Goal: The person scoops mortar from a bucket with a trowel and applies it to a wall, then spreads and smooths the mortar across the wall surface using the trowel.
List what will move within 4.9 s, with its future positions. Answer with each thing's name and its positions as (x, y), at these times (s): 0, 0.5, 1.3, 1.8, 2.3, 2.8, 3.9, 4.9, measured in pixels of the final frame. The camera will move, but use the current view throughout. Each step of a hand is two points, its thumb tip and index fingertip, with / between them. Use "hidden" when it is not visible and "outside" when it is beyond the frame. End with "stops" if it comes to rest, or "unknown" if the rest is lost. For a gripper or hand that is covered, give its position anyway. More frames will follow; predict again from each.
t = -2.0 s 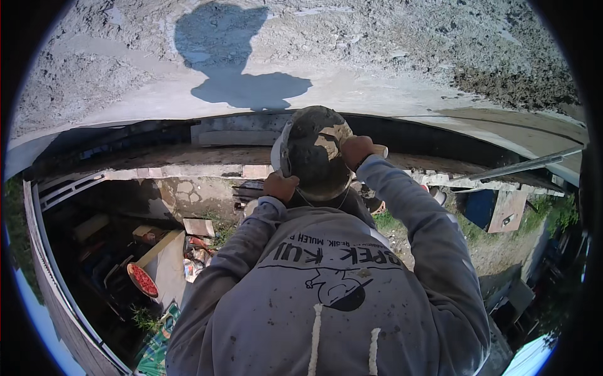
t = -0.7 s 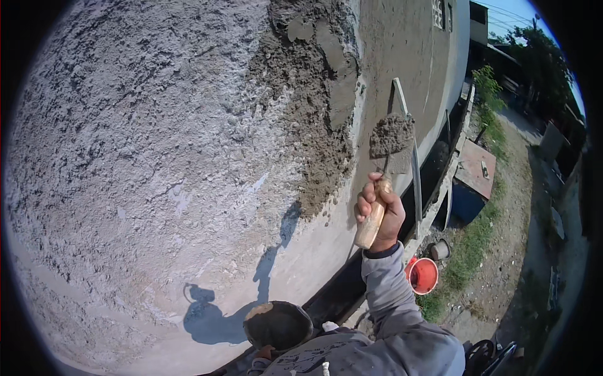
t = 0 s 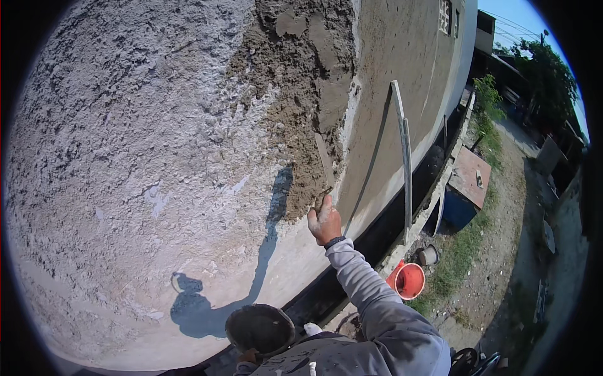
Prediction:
mortar-stained bucket: (261, 331) (272, 330) (258, 347) (260, 332) (263, 316) (265, 328) (261, 344) (267, 312)
wooden-handled trowel: (327, 183) (284, 314) (278, 356) (279, 260) (504, 62) (298, 165) (282, 353) (321, 279)
left hand: (264, 352)/(261, 346) (270, 355)/(265, 359) (260, 371)/(257, 375) (260, 356)/(257, 352) (252, 296)/(251, 290) (260, 312)/(259, 309) (263, 369)/(258, 373) (247, 333)/(244, 332)
right hand: (312, 211)/(323, 198) (295, 313)/(296, 305) (291, 361)/(293, 359) (294, 288)/(281, 281) (463, 39)/(475, 48) (282, 201)/(291, 188) (296, 357)/(296, 356) (314, 296)/(312, 292)

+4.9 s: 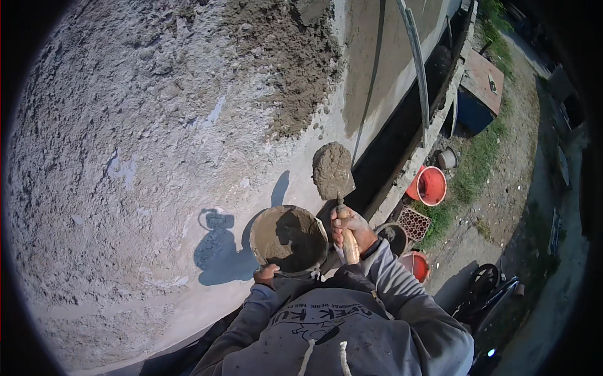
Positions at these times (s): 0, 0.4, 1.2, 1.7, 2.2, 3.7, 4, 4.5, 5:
mortar-stained bucket: (288, 241) (311, 229) (291, 259) (292, 269) (294, 263) (296, 253) (286, 248) (288, 250) (283, 263)
wooden-handled trowel: (340, 200) (411, 178) (353, 92) (333, 134) (302, 46) (315, 275) (307, 252) (376, 193) (308, 114)
left hand: (273, 269)/(269, 269) (292, 252)/(289, 249) (279, 287)/(276, 283) (285, 302)/(281, 293) (292, 297)/(289, 287) (283, 274)/(278, 268) (270, 274)/(269, 273) (270, 275)/(269, 275) (272, 286)/(270, 282)
right hand: (335, 223)/(333, 219) (403, 188)/(401, 185) (323, 105)/(329, 102) (324, 141)/(325, 144) (298, 64)/(299, 68) (334, 286)/(336, 281) (321, 271)/(316, 266) (370, 205)/(368, 200) (281, 141)/(297, 132)

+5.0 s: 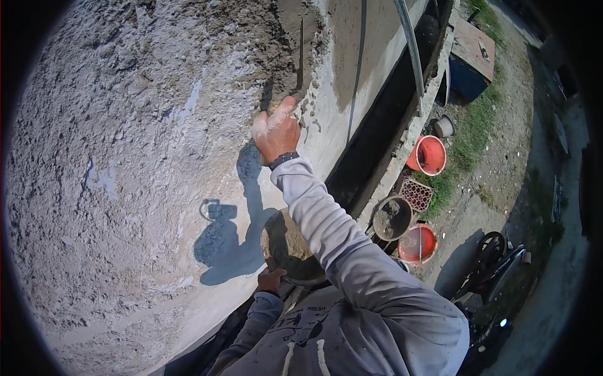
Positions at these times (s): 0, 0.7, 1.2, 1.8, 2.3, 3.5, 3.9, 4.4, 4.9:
mortar-stained bucket: (289, 247) (302, 248) (306, 246) (300, 242) (290, 247) (305, 241) (313, 225) (310, 237) (303, 250)
wooden-handled trowel: (299, 86) (315, 135) (289, 42) (326, 220) (303, 233) (384, 117) (364, 73) (320, 87) (300, 44)
left hand: (281, 273)/(278, 269) (289, 275)/(288, 274) (295, 277)/(293, 274) (280, 264)/(276, 263) (266, 251)/(261, 245) (278, 259)/(273, 256) (289, 248)/(283, 245) (289, 261)/(284, 260) (283, 271)/(277, 266)
right hand: (272, 118)/(289, 107) (302, 147)/(303, 149) (277, 76)/(282, 76) (340, 234)/(339, 226) (320, 244)/(318, 239) (356, 119)/(359, 121) (346, 86)/(350, 86) (316, 98)/(318, 100) (299, 64)/(304, 63)

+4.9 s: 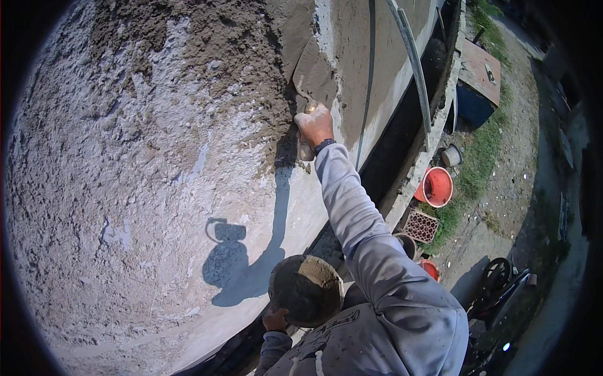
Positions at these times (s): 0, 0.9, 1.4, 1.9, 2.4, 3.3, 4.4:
mortar-stained bucket: (305, 290) (314, 280) (290, 282) (277, 297) (276, 295) (290, 286) (299, 285)
wooden-handled trowel: (304, 94) (282, 127) (309, 252) (300, 274) (296, 311) (390, 124) (316, 56)
left hand: (285, 309)/(279, 304) (286, 296)/(282, 292) (267, 293)/(262, 280) (255, 296)/(251, 286) (259, 292)/(255, 284) (272, 305)/(267, 305) (293, 310)/(290, 307)
right hand: (304, 116)/(309, 113) (285, 155)/(296, 144) (332, 262)/(332, 255) (328, 295)/(328, 289) (307, 323)/(313, 320) (350, 122)/(361, 119) (310, 64)/(311, 68)

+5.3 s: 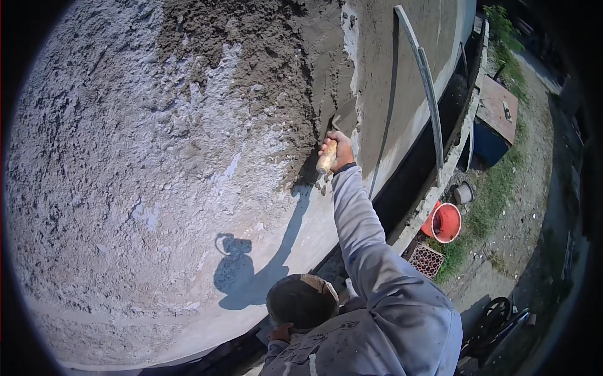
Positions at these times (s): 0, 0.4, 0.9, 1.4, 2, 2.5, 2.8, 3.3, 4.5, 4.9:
mortar-stained bucket: (302, 302) (303, 296) (301, 301) (298, 303) (279, 308) (256, 326) (256, 332) (258, 336) (258, 309) (259, 312)
wooden-handled trowel: (335, 124) (309, 90) (350, 103) (348, 80) (296, 293) (280, 294) (286, 313) (290, 327) (443, 282) (335, 113)
left hand: (292, 328)/(292, 326) (290, 321)/(290, 317) (291, 327)/(290, 324) (290, 327)/(291, 322) (254, 312)/(253, 310) (235, 319)/(235, 305) (236, 323)/(236, 310) (241, 326)/(239, 321) (239, 321)/(234, 317) (239, 323)/(234, 323)
right hand: (330, 133)/(330, 135) (303, 114)/(307, 113) (344, 106)/(346, 108) (346, 92)/(348, 92) (315, 308)/(314, 296) (289, 301)/(292, 294) (297, 326)/(300, 321) (295, 342)/(298, 337) (417, 272)/(422, 264) (322, 157)/(339, 149)

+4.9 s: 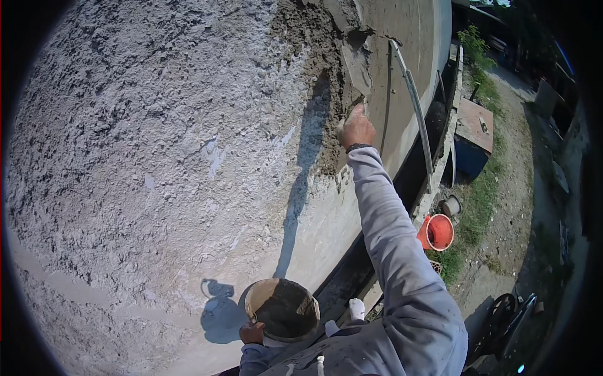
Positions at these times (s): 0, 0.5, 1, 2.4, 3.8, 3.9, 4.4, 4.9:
mortar-stained bucket: (282, 310) (292, 309) (303, 287) (298, 285) (282, 296) (287, 299) (294, 283) (286, 282)
wooden-handled trowel: (363, 97) (333, 254) (316, 271) (374, 220) (307, 273) (304, 275) (310, 254) (290, 282)
left hand: (261, 324)/(254, 326) (269, 314)/(261, 311) (279, 284)/(274, 278) (268, 287)/(265, 278) (257, 290)/(255, 277) (264, 288)/(263, 276) (268, 278)/(266, 266) (260, 274)/(259, 262)
right hand: (354, 128)/(365, 121) (345, 280)/(345, 268) (334, 286)/(337, 281) (376, 234)/(366, 231) (327, 288)/(328, 279) (316, 281)/(318, 273) (318, 284)/(322, 281) (315, 293)/(317, 292)

